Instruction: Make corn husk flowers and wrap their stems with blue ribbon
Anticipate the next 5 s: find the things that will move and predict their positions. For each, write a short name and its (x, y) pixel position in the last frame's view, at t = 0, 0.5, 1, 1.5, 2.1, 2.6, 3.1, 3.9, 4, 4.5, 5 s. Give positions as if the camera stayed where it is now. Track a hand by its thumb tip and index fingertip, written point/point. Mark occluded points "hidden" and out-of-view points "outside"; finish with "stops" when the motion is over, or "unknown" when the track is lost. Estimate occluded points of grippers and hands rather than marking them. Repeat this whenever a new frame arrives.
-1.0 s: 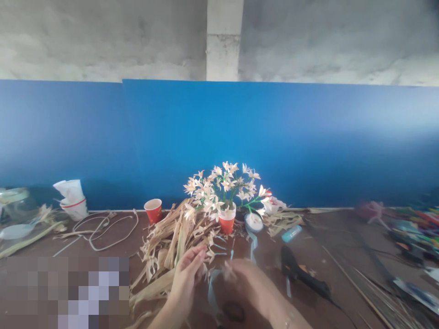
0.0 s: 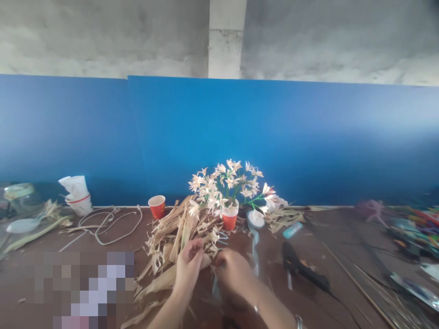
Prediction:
corn husk flower with blue-wrapped stem: (209, 260) (217, 258) (216, 253) stops
white corn husk flower: hidden hidden (208, 243) (206, 243) (204, 242) (203, 241) (203, 242) (209, 245) (209, 245) (193, 234) (193, 233)
light blue ribbon on a spool: (216, 285) (222, 271) (258, 286) stops
thin stem wire: hidden hidden hidden hidden hidden hidden hidden hidden hidden (224, 240) (239, 226)
left hand: (206, 246)/(202, 241) (217, 267)/(222, 262) (208, 250)/(207, 250) (206, 248)/(204, 253) (206, 247)/(203, 252) (206, 244)/(204, 252) (207, 245)/(205, 252) (210, 250)/(208, 255) (211, 250)/(208, 255) (197, 239)/(199, 239) (198, 239)/(200, 236)
right hand: (220, 270)/(216, 270) (224, 259)/(223, 264) (237, 264)/(232, 267) (238, 234)/(238, 227) (237, 235)/(235, 227) (238, 228)/(236, 230) (235, 236)/(234, 229) (233, 238)/(232, 230) (233, 236)/(233, 231) (227, 237)/(222, 239) (248, 229)/(241, 229)

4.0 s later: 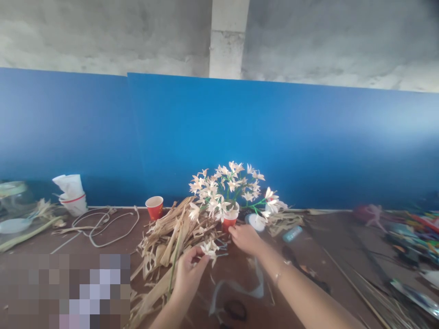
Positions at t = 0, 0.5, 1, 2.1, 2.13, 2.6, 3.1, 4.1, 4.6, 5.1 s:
white corn husk flower: (208, 249) (191, 238) (191, 237) (195, 241) (197, 242) (200, 245) (192, 240) (196, 244) (201, 245) (203, 244)
thin stem wire: hidden (223, 244) (239, 230) (235, 207) (239, 204) (271, 202) (218, 277) (213, 278) (212, 273) (213, 271)
left hand: (209, 254)/(206, 259) (196, 242)/(197, 243) (196, 242)/(198, 239) (200, 249)/(201, 248) (201, 251)/(202, 250) (202, 257)/(203, 257) (197, 248)/(199, 245) (201, 252)/(203, 252) (207, 255)/(210, 255) (209, 254)/(213, 259)
right hand: (231, 239)/(231, 233) (226, 241)/(221, 243) (248, 234)/(242, 234) (235, 211)/(236, 215) (238, 206)/(240, 209) (274, 191)/(275, 192) (218, 265)/(221, 276) (217, 278)/(221, 291) (216, 278)/(214, 286) (217, 274)/(216, 285)

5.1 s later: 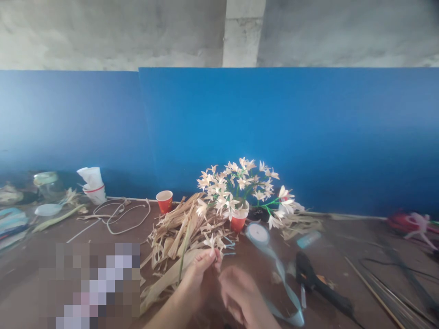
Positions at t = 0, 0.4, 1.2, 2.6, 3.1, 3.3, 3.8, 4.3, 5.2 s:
white corn husk flower: (210, 241) (212, 239) (213, 241) (220, 223) (236, 247) stops
thin stem wire: (219, 270) (221, 264) (220, 265) (208, 233) (226, 250) stops
black hot glue gun: (314, 280) (314, 280) (314, 280) (310, 273) (313, 270) (295, 282) (253, 279) (253, 280) (251, 286)
left hand: (216, 252)/(219, 257) (218, 256)/(220, 260) (218, 252)/(219, 258) (211, 234)/(212, 235) (226, 256)/(228, 258) (226, 253)/(227, 259) (221, 251)/(225, 260) (220, 253)/(223, 262) (222, 254)/(221, 265)
right hand: (222, 273)/(221, 284) (224, 273)/(225, 282) (223, 276)/(221, 283) (321, 283)/(312, 268) (315, 280)/(307, 269) (288, 284)/(280, 274) (252, 281)/(244, 272) (255, 282)/(245, 272) (254, 288)/(245, 274)

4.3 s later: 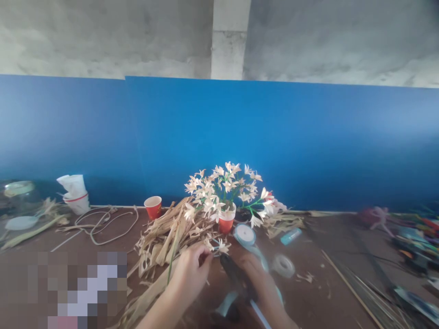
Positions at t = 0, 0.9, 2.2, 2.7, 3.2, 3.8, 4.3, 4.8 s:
white corn husk flower: (222, 248) (223, 249) (223, 247) (222, 248) (210, 229) (216, 231) stops
light blue ribbon on a spool: (261, 258) (261, 258) (261, 258) (261, 258) (261, 258) (273, 287) (264, 270) (262, 264)
thin stem wire: (212, 252) (213, 252) (213, 253) (212, 253) (203, 238) (208, 240) stops
black hot glue gun: (237, 277) (236, 284) (238, 282) (252, 273) (288, 271) (291, 273) stops
left hand: (208, 255)/(211, 264) (210, 256)/(209, 267) (210, 257)/(210, 265) (207, 257)/(210, 264) (205, 240)/(204, 246) (209, 240)/(208, 250) stops
right hand: (242, 280)/(232, 272) (242, 287)/(233, 274) (244, 285)/(234, 273) (250, 278)/(243, 268) (305, 284)/(290, 268) (231, 301)/(225, 306) (232, 289)/(226, 293) (231, 286)/(227, 288)

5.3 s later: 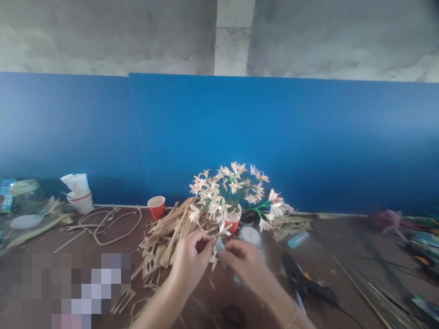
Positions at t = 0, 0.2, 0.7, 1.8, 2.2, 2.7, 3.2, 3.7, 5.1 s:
white corn husk flower: (223, 229) (223, 231) (225, 232) (228, 235) (228, 235) (228, 235) (223, 231) (227, 239) (224, 243)
light blue ribbon on a spool: (220, 249) (220, 247) (222, 249) (226, 254) (226, 254) (225, 254) (227, 259) (229, 268) (229, 272)
left hand: (212, 241)/(214, 248) (212, 243)/(216, 248) (213, 245)/(217, 252) (215, 246)/(221, 255) (215, 246)/(222, 255) (214, 246)/(218, 255) (210, 243)/(214, 249) (213, 253)/(217, 258) (212, 260)/(223, 262)
right hand: (219, 249)/(221, 261) (218, 245)/(220, 258) (219, 240)/(221, 257) (222, 238)/(223, 258) (221, 238)/(222, 259) (221, 238)/(223, 260) (223, 247)/(231, 256) (229, 248)/(226, 255) (234, 251)/(227, 256)

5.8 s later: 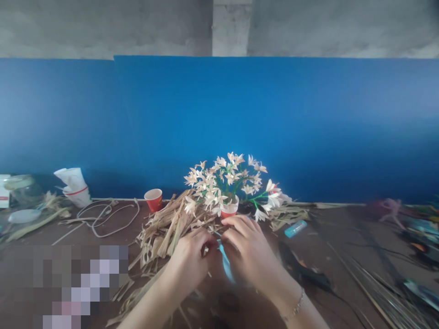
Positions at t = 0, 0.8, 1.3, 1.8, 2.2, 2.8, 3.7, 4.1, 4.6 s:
white corn husk flower: (219, 234) (217, 235) (219, 234) (218, 217) (222, 222) (223, 224) (226, 230) (230, 232) (226, 224)
light blue ribbon on a spool: (225, 260) (225, 261) (225, 260) (222, 253) (225, 258) (220, 252) (219, 247) (226, 250) (226, 254)
left hand: (211, 248)/(217, 251) (212, 253)/(214, 252) (211, 246)/(218, 248) (205, 233)/(208, 239) (208, 237)/(211, 243) (211, 240)/(214, 247) (217, 246)/(209, 250) (224, 259)/(222, 260) (222, 235)/(220, 233)
right hand: (228, 239)/(223, 244) (226, 242)/(220, 249) (229, 239)/(219, 239) (230, 229)/(229, 223) (217, 234)/(218, 227) (218, 235)/(220, 238) (220, 239)/(218, 247) (230, 243)/(230, 251) (222, 232)/(228, 244)

